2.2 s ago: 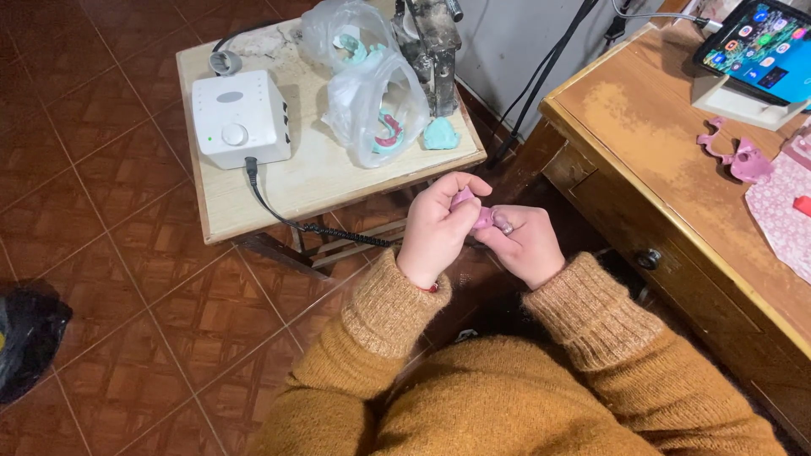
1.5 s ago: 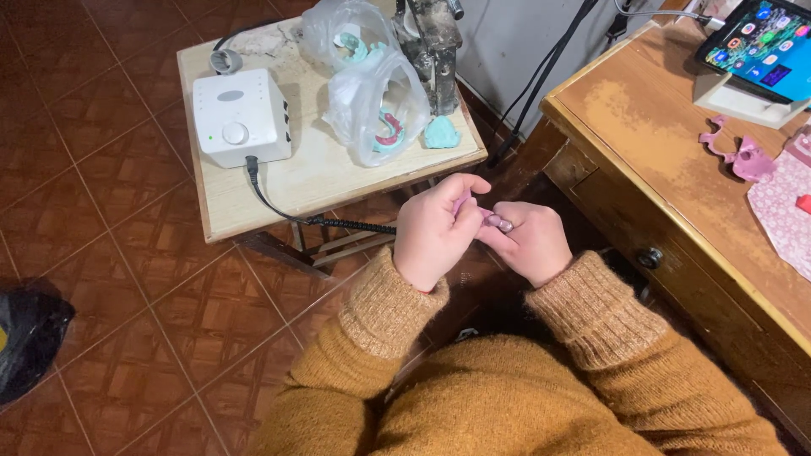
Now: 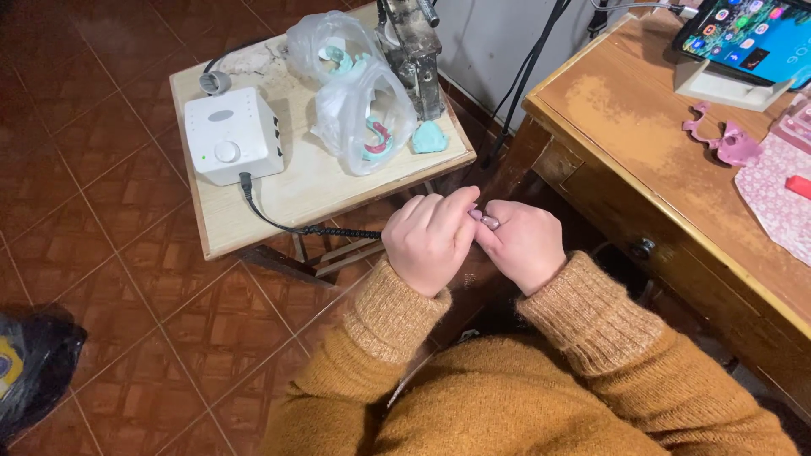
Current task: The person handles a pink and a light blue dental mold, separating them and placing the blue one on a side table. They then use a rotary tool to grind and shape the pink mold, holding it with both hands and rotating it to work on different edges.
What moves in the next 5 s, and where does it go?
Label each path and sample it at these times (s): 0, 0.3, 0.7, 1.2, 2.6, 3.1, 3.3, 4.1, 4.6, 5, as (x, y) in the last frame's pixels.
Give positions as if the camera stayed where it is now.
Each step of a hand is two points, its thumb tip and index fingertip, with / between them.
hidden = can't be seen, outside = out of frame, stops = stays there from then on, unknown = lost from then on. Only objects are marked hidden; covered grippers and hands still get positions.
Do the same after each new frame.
pink dental mold: (470, 208) (472, 206) (454, 206) (452, 205) (460, 207) (462, 214) (463, 215) (472, 222) (470, 208) (471, 205)
corded rotary tool handpiece: (490, 222) (490, 221) (491, 224) (489, 219) (485, 220) (490, 220) (490, 220) (519, 206) (488, 218) (488, 215)
left hand: (467, 206)/(470, 187) (467, 205)/(471, 188) (454, 197)/(457, 190) (450, 197)/(453, 189) (450, 191)/(457, 194) (457, 194)/(463, 198) (459, 195)/(464, 203) (478, 245)/(483, 202) (477, 239)/(464, 184) (477, 235)/(464, 181)
right hand: (469, 213)/(495, 231) (467, 213)/(495, 231) (462, 225)/(482, 228) (459, 221)/(488, 228) (462, 218)/(461, 229) (461, 225)/(481, 231) (459, 228)/(482, 229) (487, 210)/(488, 232) (481, 223)/(468, 228) (478, 220)/(476, 236)

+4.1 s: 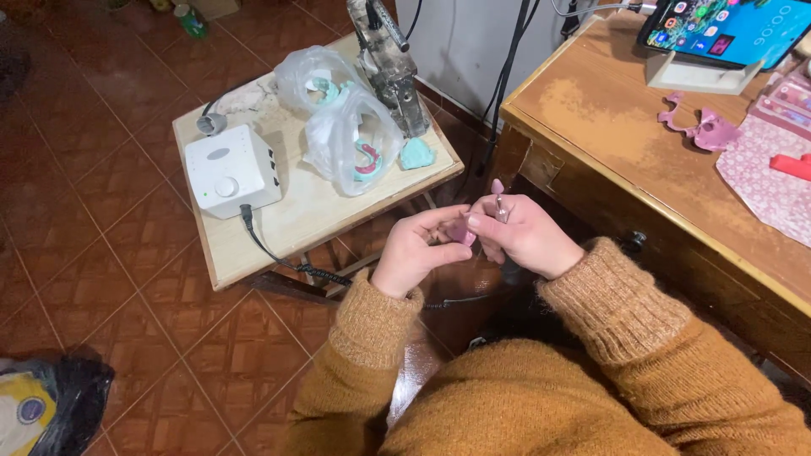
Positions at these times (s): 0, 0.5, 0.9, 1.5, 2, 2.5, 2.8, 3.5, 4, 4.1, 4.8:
pink dental mold: (460, 232) (455, 218) (456, 216) (454, 217) (453, 220) (447, 228) (453, 235) (459, 229) stops
corded rotary tool handpiece: (502, 213) (474, 226) (475, 223) (477, 221) (484, 226) (481, 233) (484, 230) (485, 234) (483, 239) stops
left hand: (468, 254)/(470, 211) (465, 248)/(448, 196) (464, 244)/(447, 193) (463, 241)/(447, 193) (460, 245)/(447, 193) (452, 254)/(446, 199) (453, 261)/(453, 207) stops
right hand: (472, 219)/(475, 240) (468, 232)/(456, 238) (465, 229)/(465, 245) (466, 228)/(470, 240) (462, 232)/(467, 239) (457, 244)/(483, 241) (463, 244)/(468, 241) (459, 247)/(470, 239) stops

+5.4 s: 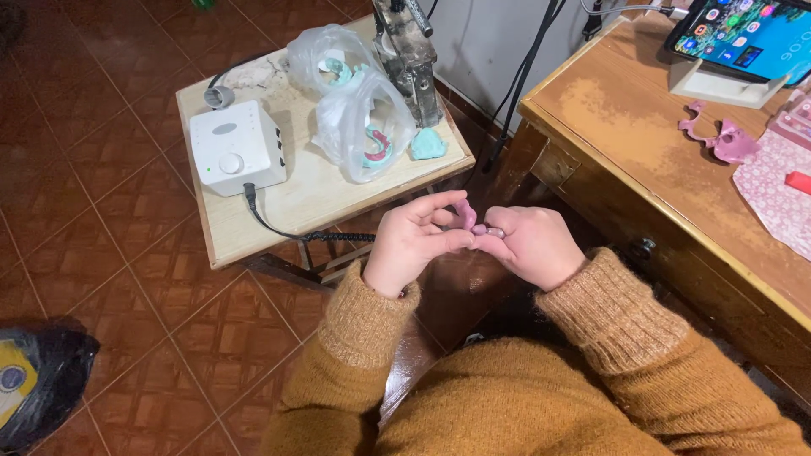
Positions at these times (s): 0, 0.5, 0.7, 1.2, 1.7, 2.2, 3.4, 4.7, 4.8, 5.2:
left hand: (464, 237)/(465, 196) (466, 239)/(465, 195) (466, 239)/(466, 197) (469, 246)/(471, 199) (471, 241)/(474, 191) (470, 238)/(472, 191) (469, 249)/(473, 201) (480, 234)/(451, 202) stops
right hand: (469, 242)/(498, 237) (469, 242)/(496, 236) (468, 241)/(496, 236) (476, 242)/(483, 235) (476, 238)/(472, 244) (475, 236)/(479, 238) (472, 244)/(484, 233) (470, 245)/(496, 246) stops

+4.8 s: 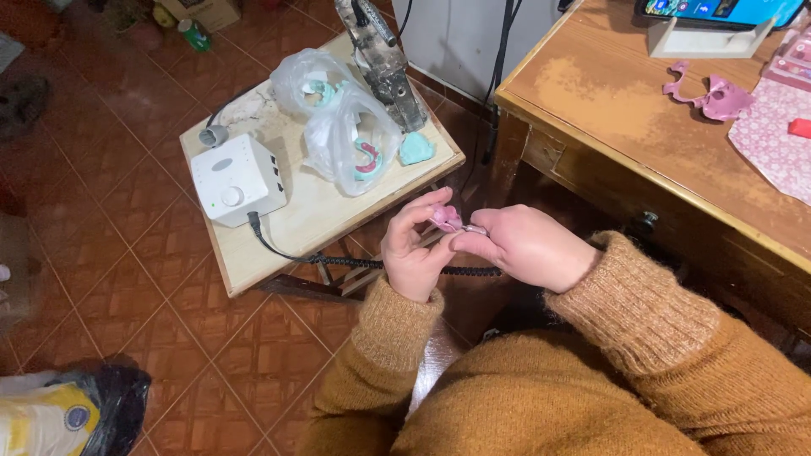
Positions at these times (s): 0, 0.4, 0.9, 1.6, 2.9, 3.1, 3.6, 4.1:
corded rotary tool handpiece: (475, 229) (481, 227) (481, 229) (483, 225) (483, 229) (486, 229) (486, 229) (493, 225)
left hand: (466, 235)/(430, 207) (465, 236)/(435, 207) (466, 236)/(442, 204) (459, 242)/(447, 200) (457, 237)/(451, 197) (456, 237)/(452, 198) (455, 237)/(453, 199) (460, 232)/(457, 204)

